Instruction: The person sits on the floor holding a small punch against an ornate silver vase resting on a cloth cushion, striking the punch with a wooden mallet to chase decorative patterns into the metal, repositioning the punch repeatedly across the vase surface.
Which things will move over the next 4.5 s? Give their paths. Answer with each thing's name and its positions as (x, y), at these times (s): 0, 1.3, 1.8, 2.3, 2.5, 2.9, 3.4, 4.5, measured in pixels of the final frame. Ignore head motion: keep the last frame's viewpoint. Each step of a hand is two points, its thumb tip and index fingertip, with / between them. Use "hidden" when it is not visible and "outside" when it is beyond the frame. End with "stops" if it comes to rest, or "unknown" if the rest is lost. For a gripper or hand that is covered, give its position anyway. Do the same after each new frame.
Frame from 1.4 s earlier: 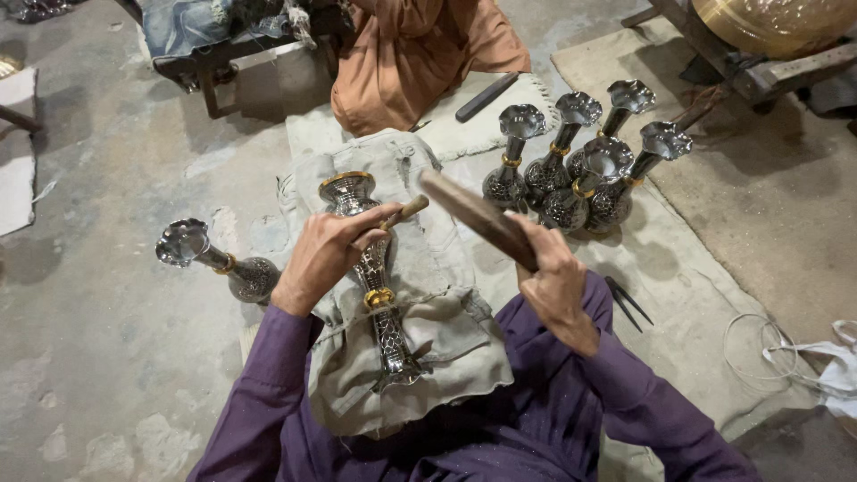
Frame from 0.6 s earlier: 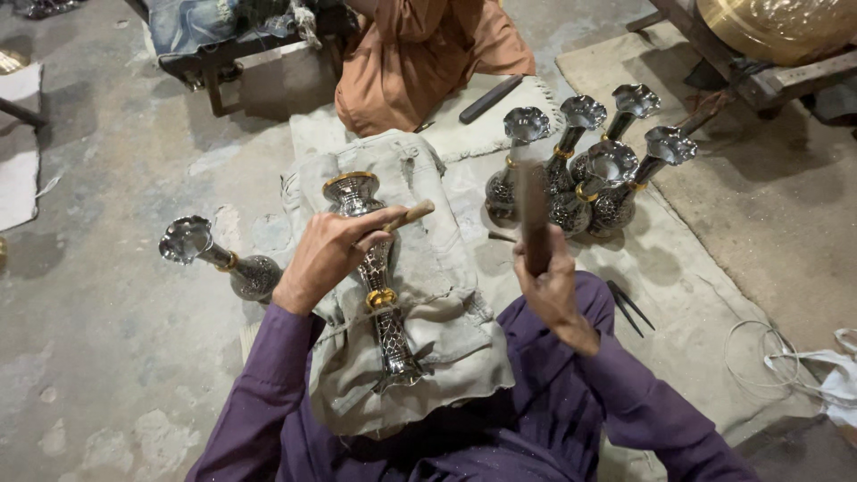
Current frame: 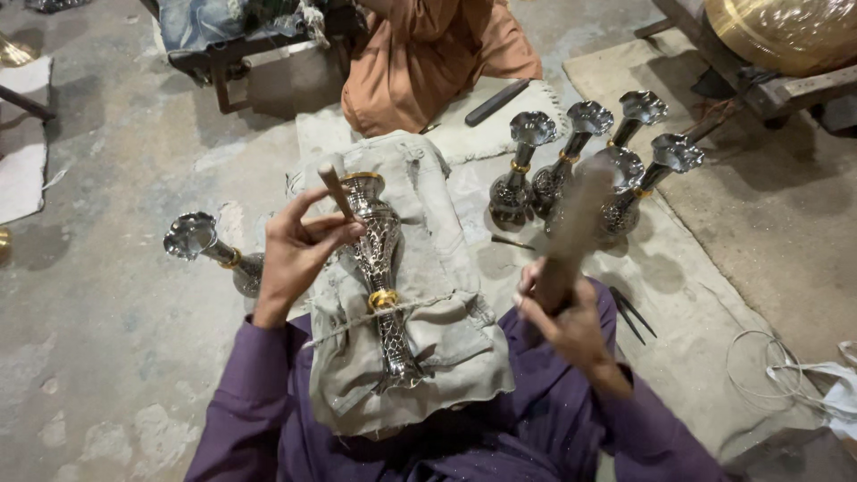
small metal punch: (340, 198) (412, 224) (411, 225) (412, 228) (411, 229) (411, 233) (412, 234) (418, 227)
flat wooden mallet stick: (570, 238) (492, 232) (489, 230) (502, 231) (500, 236) (515, 264) (490, 250) (537, 222)
left hand: (351, 228)/(340, 187) (395, 253)/(410, 214) (398, 254)/(410, 215) (394, 256)/(409, 220) (395, 257)/(410, 221) (396, 257)/(411, 222) (397, 259)/(412, 222) (400, 251)/(417, 216)
right hand: (517, 301)/(527, 281) (521, 275)/(517, 223) (526, 269)/(519, 224) (529, 277)/(528, 226) (526, 282)/(528, 232) (519, 287)/(522, 243) (523, 295)/(521, 244) (529, 268)/(547, 214)

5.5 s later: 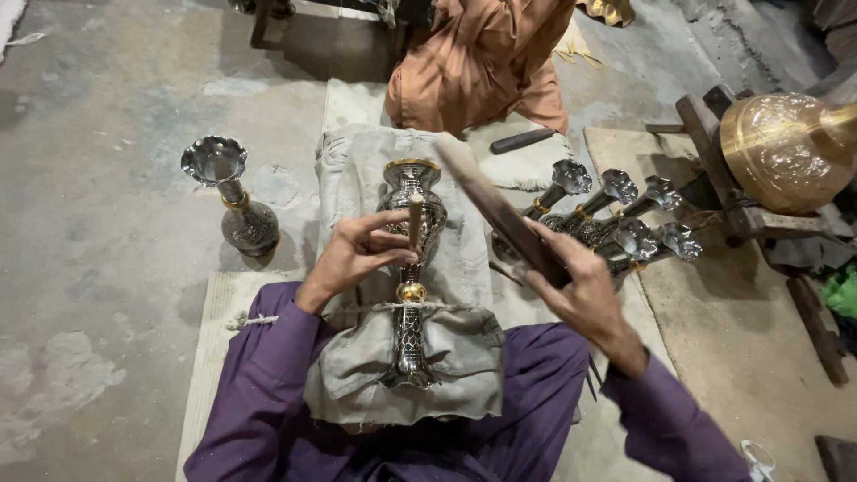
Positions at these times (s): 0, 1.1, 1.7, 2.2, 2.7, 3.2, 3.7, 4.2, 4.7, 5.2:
small metal punch: (414, 226) (414, 223) (415, 224) (416, 224) (415, 224) (407, 224) (442, 229) (444, 232) (436, 226) (441, 226)
flat wooden mallet stick: (506, 221) (519, 200) (516, 188) (515, 175) (517, 173) (518, 196) (522, 213) (510, 227) (551, 171) (550, 182)
left hand: (409, 255)/(418, 212) (411, 256)/(415, 212) (413, 255)/(414, 212) (409, 254)/(415, 212) (406, 254)/(413, 213) (406, 249)/(409, 209) (426, 258)/(441, 221) (423, 261)/(439, 225) (424, 252)/(434, 213) (424, 251)/(438, 213)
right hand: (519, 274)/(530, 219) (552, 215)/(530, 178) (571, 215)/(545, 165) (565, 226)/(555, 167) (558, 228)/(551, 166) (558, 243)/(555, 186) (511, 284)/(516, 257) (555, 269)/(546, 217) (561, 238)/(578, 179) (564, 246)/(578, 186)

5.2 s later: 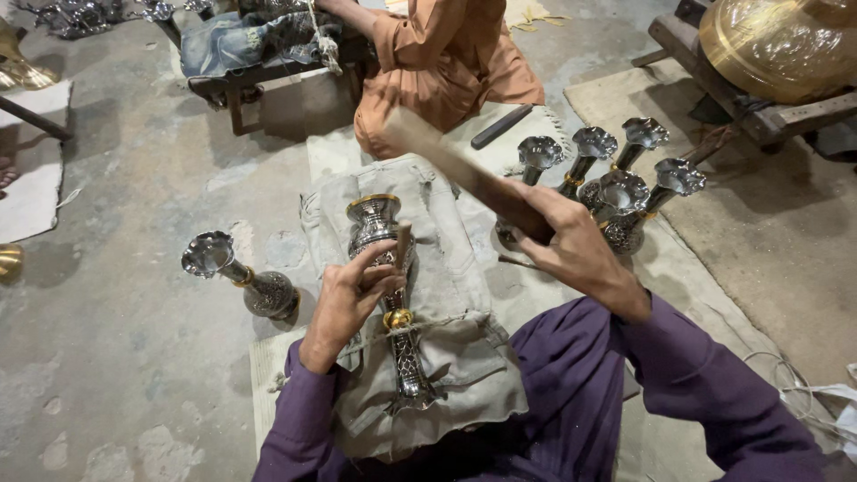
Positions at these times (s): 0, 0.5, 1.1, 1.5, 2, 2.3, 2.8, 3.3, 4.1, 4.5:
small metal punch: (402, 252) (403, 250) (406, 248) (406, 251) (403, 250) (426, 253) (430, 254) (422, 246) stops
flat wooden mallet stick: (479, 181) (487, 188) (487, 222) (483, 230) (548, 226) (514, 243) (528, 230) (495, 246) (527, 231) (511, 248)
left hand: (394, 279)/(395, 241) (401, 280)/(398, 243) (400, 280)/(399, 242) (398, 278)/(398, 243) (400, 279)/(399, 239) (409, 283)/(422, 246) (416, 285)/(427, 247) (412, 279)/(415, 241) stops
right hand: (517, 235)/(504, 177) (525, 249)/(507, 186) (539, 247)/(512, 200) (542, 254)/(509, 213) (520, 300)/(523, 250) (485, 321)/(486, 294) (538, 279)/(536, 223) (527, 281)/(513, 233) (540, 277)/(533, 223) (547, 287)/(531, 233)

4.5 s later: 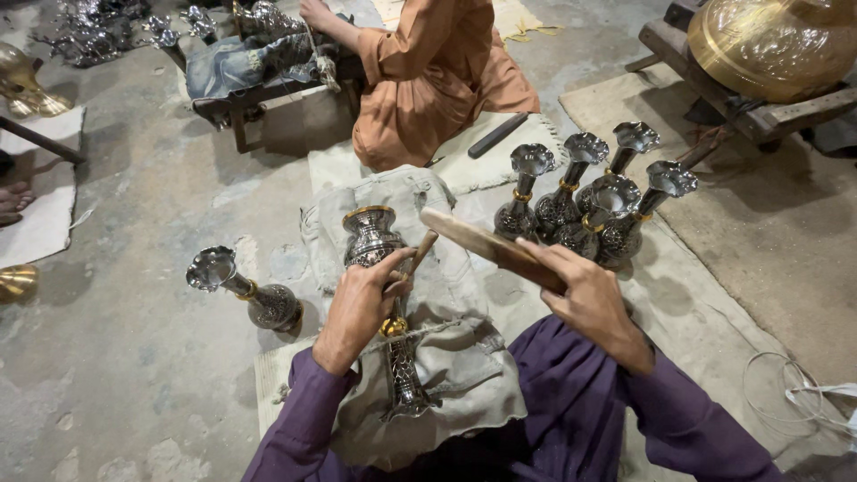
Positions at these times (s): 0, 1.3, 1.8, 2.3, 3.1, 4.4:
small metal punch: (420, 253) (360, 268) (353, 325) (351, 332) (373, 250) (399, 252)
flat wooden mallet stick: (503, 254) (526, 257) (453, 327) (391, 428) (507, 269) (479, 231)
left hand: (411, 283)/(414, 249) (380, 276)/(378, 242) (380, 346)/(354, 320) (377, 348)/(346, 322) (377, 277)/(367, 234) (392, 278)/(396, 239)
right hand: (541, 291)/(522, 238) (537, 304)/(535, 259) (452, 385)/(455, 361) (449, 430)/(425, 396) (461, 346)/(472, 333) (511, 265)/(502, 216)

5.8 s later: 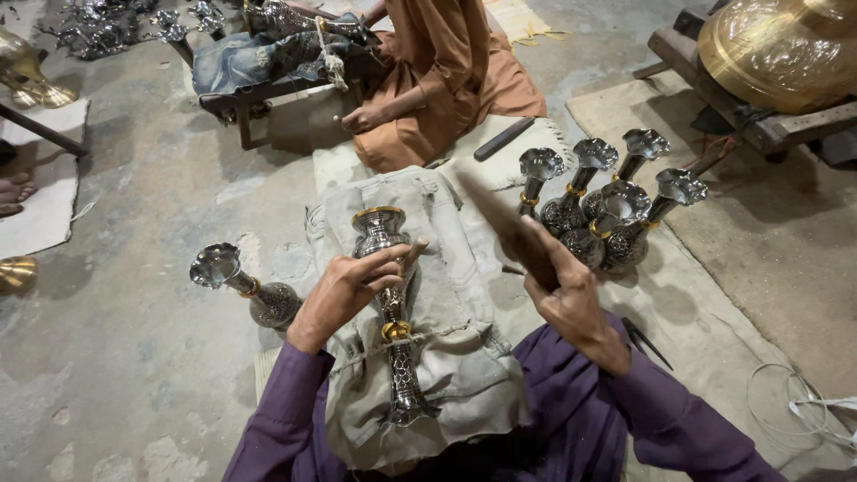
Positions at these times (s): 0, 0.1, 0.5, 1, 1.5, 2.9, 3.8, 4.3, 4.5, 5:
flat wooden mallet stick: (516, 234) (501, 247) (509, 249) (511, 248) (483, 253) (480, 227) (477, 232) (484, 231) (484, 236) (491, 241)
right hand: (526, 269)/(520, 224) (525, 272)/(522, 225) (529, 278)/(523, 232) (525, 277)/(524, 233) (525, 272)/(496, 230) (518, 257)/(509, 208) (515, 259)/(504, 212) (516, 259)/(510, 213) (520, 261)/(510, 219) (518, 264)/(515, 222)

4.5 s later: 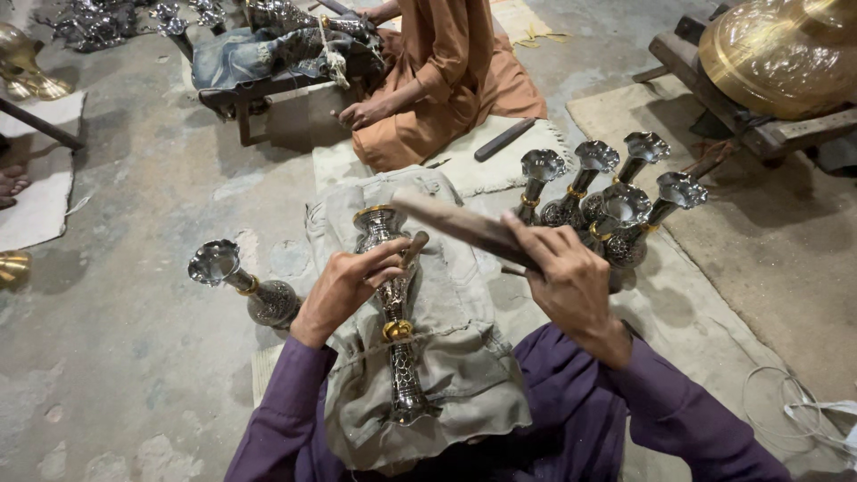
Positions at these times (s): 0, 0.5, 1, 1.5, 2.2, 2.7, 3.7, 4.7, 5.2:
flat wooden mallet stick: (487, 236) (494, 241) (505, 243) (503, 249) (508, 249) (524, 255) (502, 231) (485, 246) (497, 249)
left hand: (401, 273)/(406, 238) (402, 274)/(409, 238) (403, 273)/(412, 239) (402, 265)/(407, 231) (396, 260)/(402, 224) (405, 266)/(417, 232) (408, 267)/(417, 235) (407, 269)/(420, 239) (409, 273)/(424, 243)
right hand: (523, 261)/(514, 219) (521, 264)/(519, 222) (532, 275)/(527, 226) (544, 276)/(519, 226) (544, 276)/(529, 227) (488, 329)/(494, 308) (525, 279)/(525, 226) (522, 284)/(522, 238) (527, 288)/(531, 246)

